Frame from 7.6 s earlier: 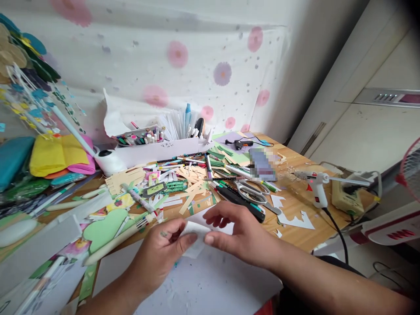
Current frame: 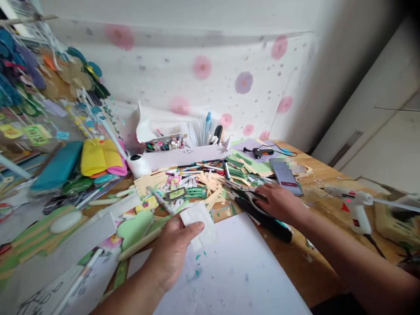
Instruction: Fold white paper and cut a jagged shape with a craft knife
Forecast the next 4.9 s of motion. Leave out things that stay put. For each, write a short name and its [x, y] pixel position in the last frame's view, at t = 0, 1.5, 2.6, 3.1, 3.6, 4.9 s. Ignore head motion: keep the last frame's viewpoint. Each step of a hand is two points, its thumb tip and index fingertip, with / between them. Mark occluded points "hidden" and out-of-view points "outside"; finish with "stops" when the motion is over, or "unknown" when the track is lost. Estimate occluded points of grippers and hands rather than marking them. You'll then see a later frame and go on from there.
folded white paper: [199, 224] outside [255, 299] [214, 230] [207, 222] [219, 242]
large gray-handled scissors: [248, 194] [257, 198] [257, 198] [251, 192] [290, 235] [283, 256]
left hand: [206, 221]/[205, 209] outside [257, 298]/[247, 294] [220, 223]/[220, 218] [209, 217]/[212, 207] [222, 237]/[225, 233]
right hand: [257, 198]/[255, 193] outside [252, 232]/[252, 239] [267, 198]/[259, 187] [297, 268]/[281, 223] [290, 282]/[268, 238]

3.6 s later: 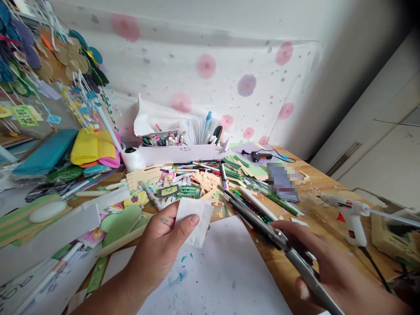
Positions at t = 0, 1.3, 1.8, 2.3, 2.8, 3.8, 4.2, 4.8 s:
folded white paper: [195, 220] [206, 243] [207, 245] [209, 253] [209, 244] [198, 229] [195, 223] [190, 214]
large gray-handled scissors: [282, 241] [273, 262] [275, 260] [270, 263] [279, 232] [246, 200] stops
left hand: [197, 215]/[202, 205] [209, 237]/[214, 233] [210, 241]/[215, 236] [215, 249]/[220, 244] [214, 238]/[215, 240] [204, 219]/[201, 210] unknown
right hand: [287, 277]/[274, 227] [280, 291]/[258, 242] [281, 293]/[265, 242] [275, 294]/[260, 243] [269, 240]/[264, 218] [299, 184]/[292, 181] [271, 200]/[264, 198] [259, 252]/[262, 261]

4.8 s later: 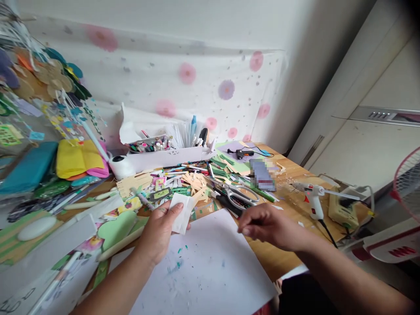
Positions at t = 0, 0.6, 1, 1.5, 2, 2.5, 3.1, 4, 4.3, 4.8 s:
folded white paper: [182, 213] [208, 239] [211, 226] [212, 229] [211, 229] [209, 222] [208, 223] [208, 226] [195, 220] [200, 221]
left hand: [187, 203]/[187, 204] [215, 244]/[215, 246] [208, 226]/[204, 234] [208, 227]/[200, 236] [203, 223]/[195, 233] [198, 216]/[192, 228] [196, 213]/[193, 223] [194, 215]/[192, 224] [190, 213]/[192, 222] [198, 222]/[199, 230]
right hand: [238, 234]/[241, 241] [211, 249]/[217, 241] [217, 223]/[220, 225] [214, 221]/[211, 227] [213, 216]/[213, 228] [213, 212]/[210, 223] [214, 213]/[211, 225] [215, 213]/[214, 221] [213, 219]/[213, 216] [201, 230]/[204, 227]

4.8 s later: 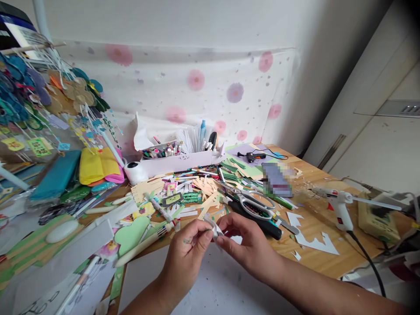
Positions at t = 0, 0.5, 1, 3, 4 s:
folded white paper: [215, 229] [217, 228] [214, 227] [222, 228] [195, 199]
left hand: [212, 230]/[214, 238] [221, 239]/[218, 239] [224, 244]/[218, 245] [212, 230]/[216, 231] [189, 204]/[192, 204]
right hand: [216, 239]/[219, 236] [223, 226]/[223, 235] [221, 235]/[221, 242] [240, 214]/[227, 209] unknown

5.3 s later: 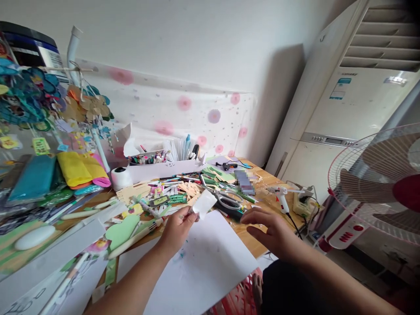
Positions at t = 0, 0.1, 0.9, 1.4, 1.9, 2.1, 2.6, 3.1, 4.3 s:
folded white paper: [204, 204] [210, 213] [206, 215] [208, 214] [211, 218] [212, 218] [213, 217] [214, 216] [210, 216]
left hand: [199, 212]/[200, 217] [203, 216]/[203, 223] [201, 214]/[199, 222] [202, 218]/[203, 216] [202, 222]/[205, 217] [202, 222]/[206, 217] [203, 221]/[206, 216] [202, 220]/[205, 220] [203, 216]/[201, 222]
right hand: [246, 229]/[241, 227] [240, 220]/[235, 213] [212, 206]/[216, 211] [213, 213]/[213, 213] [216, 218]/[215, 216] [215, 218]/[215, 218] [216, 218]/[217, 218] [217, 222]/[215, 218] [215, 211]/[216, 214]

